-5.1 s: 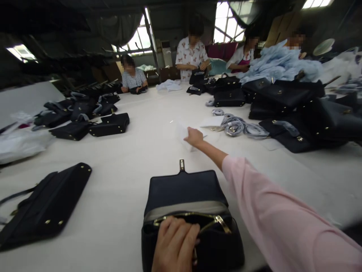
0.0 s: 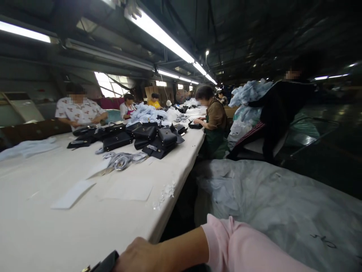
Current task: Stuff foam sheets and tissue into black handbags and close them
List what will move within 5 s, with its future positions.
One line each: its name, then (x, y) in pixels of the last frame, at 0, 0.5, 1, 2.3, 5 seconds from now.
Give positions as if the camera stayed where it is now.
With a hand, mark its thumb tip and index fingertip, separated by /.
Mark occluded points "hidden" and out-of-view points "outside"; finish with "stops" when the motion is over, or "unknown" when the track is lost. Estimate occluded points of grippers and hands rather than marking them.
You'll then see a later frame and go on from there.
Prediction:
black handbag with gold clasp: (105, 265) outside outside (113, 266) (149, 152)
right hand: outside outside (108, 242)/(111, 235) (119, 240)/(122, 231) (130, 139)/(134, 138)

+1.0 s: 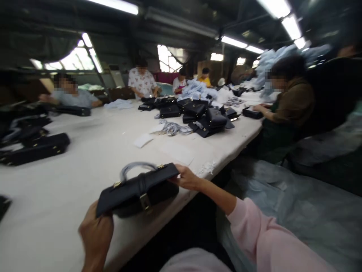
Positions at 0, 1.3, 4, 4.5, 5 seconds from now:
black handbag with gold clasp: (140, 193) (158, 196) (193, 129) (171, 109) (171, 109)
right hand: (168, 180)/(169, 177) (176, 182)/(176, 178) (188, 111)/(190, 111) (134, 142)/(134, 140) (93, 149)/(100, 144)

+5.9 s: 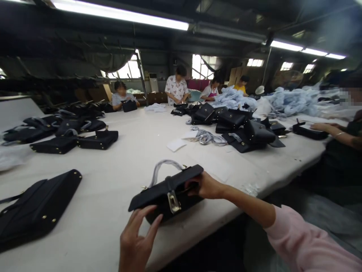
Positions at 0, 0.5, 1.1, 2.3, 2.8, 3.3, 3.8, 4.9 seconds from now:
black handbag with gold clasp: (169, 195) (181, 199) (181, 191) (193, 203) (186, 197) (181, 183) (181, 186) (185, 196)
white foam sheet: (176, 144) (176, 144) (176, 144) (176, 144) (176, 144) (175, 144) (179, 140) (202, 237)
left hand: (160, 218)/(153, 208) (173, 215)/(176, 203) (177, 225)/(184, 217) (170, 207)/(172, 204) (185, 206)/(189, 209) (183, 196)/(188, 196) (182, 195)/(188, 197) (183, 197)/(185, 193)
right hand: (189, 193)/(186, 187) (202, 192)/(202, 194) (161, 201)/(163, 198) (208, 194)/(205, 195) (185, 186)/(188, 183) (184, 148)/(177, 142) (176, 135)/(180, 136) (221, 264)/(222, 252)

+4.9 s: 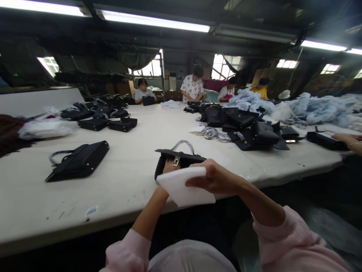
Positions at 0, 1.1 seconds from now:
white foam sheet: (186, 187) (167, 160)
right hand: (188, 182)/(192, 181) (175, 160)/(174, 161)

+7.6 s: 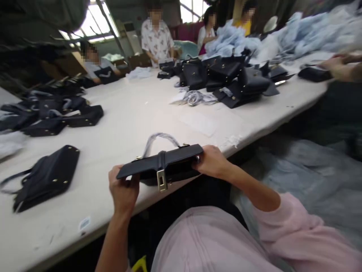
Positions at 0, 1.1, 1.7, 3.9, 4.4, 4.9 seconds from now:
black handbag with gold clasp: (162, 166) (170, 173) (175, 173) hidden hidden hidden
black handbag with gold clasp: (48, 177) (48, 177) (48, 177) hidden hidden (68, 140)
left hand: (134, 171)/(128, 169) (148, 165)/(146, 162) (147, 164)/(141, 153) unknown
right hand: (193, 161)/(191, 160) (192, 154)/(187, 152) (199, 158)/(195, 145) unknown

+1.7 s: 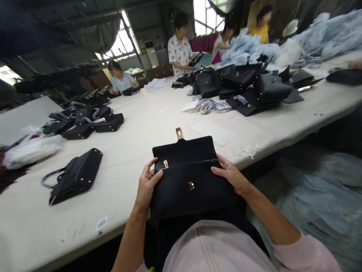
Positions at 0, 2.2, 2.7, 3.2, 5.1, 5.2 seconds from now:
black handbag with gold clasp: (78, 175) hidden hidden (103, 146) hidden (140, 190)

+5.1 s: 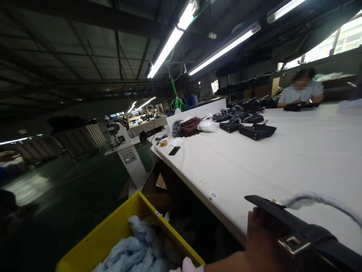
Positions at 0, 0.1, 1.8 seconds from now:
black handbag with gold clasp: hidden (316, 244) (305, 233)

